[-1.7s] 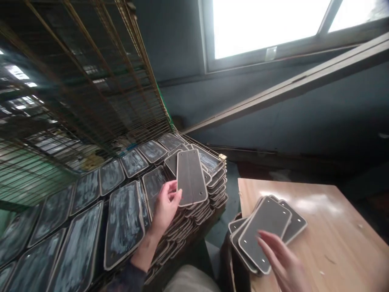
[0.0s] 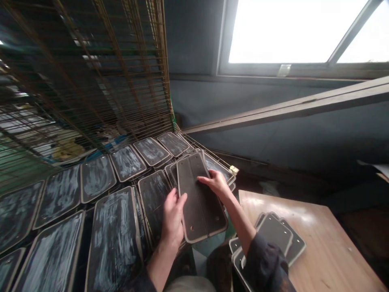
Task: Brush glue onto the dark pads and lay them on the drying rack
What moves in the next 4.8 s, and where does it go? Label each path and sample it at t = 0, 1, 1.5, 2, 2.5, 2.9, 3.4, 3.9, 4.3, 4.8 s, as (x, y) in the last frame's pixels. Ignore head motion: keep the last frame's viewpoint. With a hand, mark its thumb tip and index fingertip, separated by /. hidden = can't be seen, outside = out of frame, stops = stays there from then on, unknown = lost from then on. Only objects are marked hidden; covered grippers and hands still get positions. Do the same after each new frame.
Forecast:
dark pad with beige border: (200, 197) (257, 266) (252, 262) (253, 261) (255, 261) (254, 259) (254, 260) (256, 260) stops
yellow-handled glue brush: hidden outside outside outside outside outside outside outside (310, 269) (293, 283)
left hand: (187, 193)/(183, 186) (265, 260)/(258, 251) (244, 262)/(238, 250) (238, 283)/(227, 284) (238, 285)/(230, 287) (237, 284)/(230, 286) (235, 283)/(231, 284) (239, 280)/(232, 277) (238, 281)/(234, 282) (236, 280)/(233, 282)
right hand: (198, 178)/(201, 178) (289, 288)/(287, 288) outside outside outside outside outside outside (301, 265)/(296, 258) (285, 282)/(281, 275)

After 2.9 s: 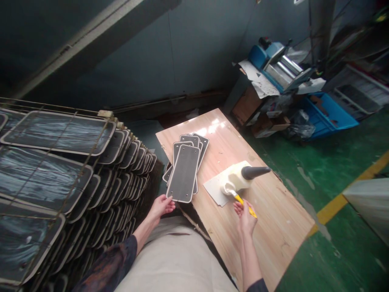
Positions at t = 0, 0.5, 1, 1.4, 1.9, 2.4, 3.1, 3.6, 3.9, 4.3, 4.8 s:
yellow-handled glue brush: (244, 204) (245, 206) (227, 185) (199, 155) (192, 171) (192, 163) (177, 186) (180, 150) (173, 183) (172, 188) (191, 170)
right hand: (244, 201)/(244, 201) (245, 205)/(245, 206) (227, 185)/(227, 182) (199, 155)/(199, 153) (193, 172)/(193, 170) (195, 166)/(196, 164) (182, 186)/(183, 186) (183, 153)/(183, 151) (179, 181)/(179, 181) (178, 188)/(176, 187) (195, 171)/(197, 170)

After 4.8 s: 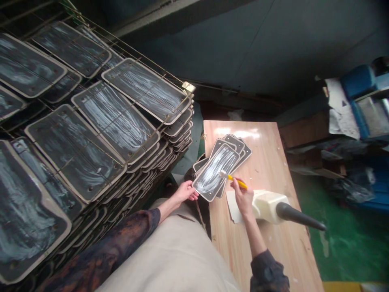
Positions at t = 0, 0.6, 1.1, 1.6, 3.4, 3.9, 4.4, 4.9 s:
dark pad with beige border: (216, 172) (216, 172) (215, 172) (216, 171) outside (55, 8) (63, 40) (63, 40)
dark pad with beige border: (234, 144) (234, 144) (234, 144) (234, 144) (234, 144) (234, 144) (234, 144) (219, 170)
yellow-handled glue brush: (235, 180) (217, 209) (238, 170) (243, 167) hidden hidden (256, 184) (241, 159)
left hand: (198, 189)/(196, 189) (198, 188)/(197, 189) (200, 187)/(198, 187) (200, 188)/(199, 186) outside unknown
right hand: (234, 180)/(232, 179) (215, 210)/(212, 206) (235, 171)/(233, 168) (240, 167)/(239, 165) unknown

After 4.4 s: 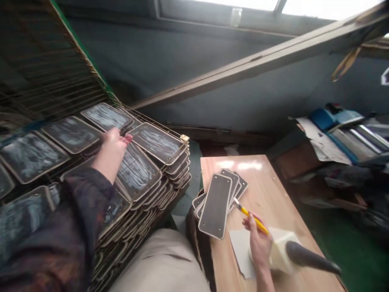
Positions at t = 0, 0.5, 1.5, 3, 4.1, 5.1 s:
yellow-handled glue brush: (251, 217) (235, 191) (228, 202) (219, 183) (219, 236) (226, 194)
left hand: (124, 130)/(126, 127) (203, 227)/(198, 229) (203, 225)/(204, 229) (200, 228)/(202, 229) (200, 228)/(202, 228) (201, 228)/(203, 225)
right hand: (253, 219)/(251, 216) (232, 192)/(230, 187) (228, 204)/(226, 202) (218, 184)/(216, 183) (222, 238)/(219, 237) (224, 197)/(223, 195)

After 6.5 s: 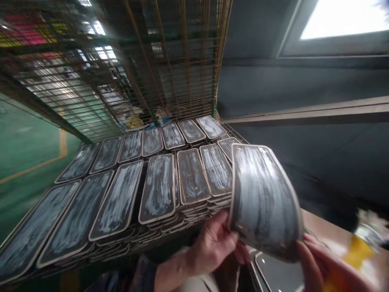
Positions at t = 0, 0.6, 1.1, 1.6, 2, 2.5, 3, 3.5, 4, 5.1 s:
dark pad with beige border: (264, 200) (196, 174) (187, 175) stops
dark pad with beige border: (280, 276) (280, 276) (280, 276) (316, 281) (312, 279) (313, 279) (315, 281) (311, 281) (299, 274) (291, 262)
left hand: (242, 234)/(244, 226) (192, 202)/(189, 199) (219, 242)/(216, 239) (255, 266)/(249, 262) (258, 263)/(249, 257) (258, 263)/(254, 265) (258, 268)/(259, 258) (254, 268)/(259, 260) (249, 269)/(249, 265) (251, 267)/(251, 266)

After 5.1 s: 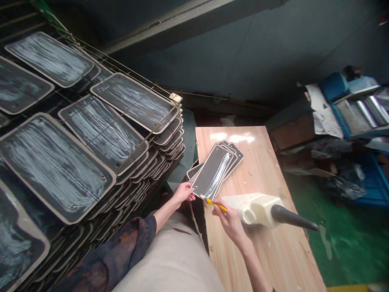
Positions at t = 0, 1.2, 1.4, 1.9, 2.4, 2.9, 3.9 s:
yellow-handled glue brush: (216, 204) (224, 163) (225, 154) (209, 193) (211, 200) (234, 161) (235, 206)
right hand: (216, 207)/(212, 204) (223, 165)/(222, 164) (224, 155)/(222, 152) (210, 194)/(207, 193) (213, 202)/(209, 200) (232, 162)/(231, 159) (235, 207)/(232, 203)

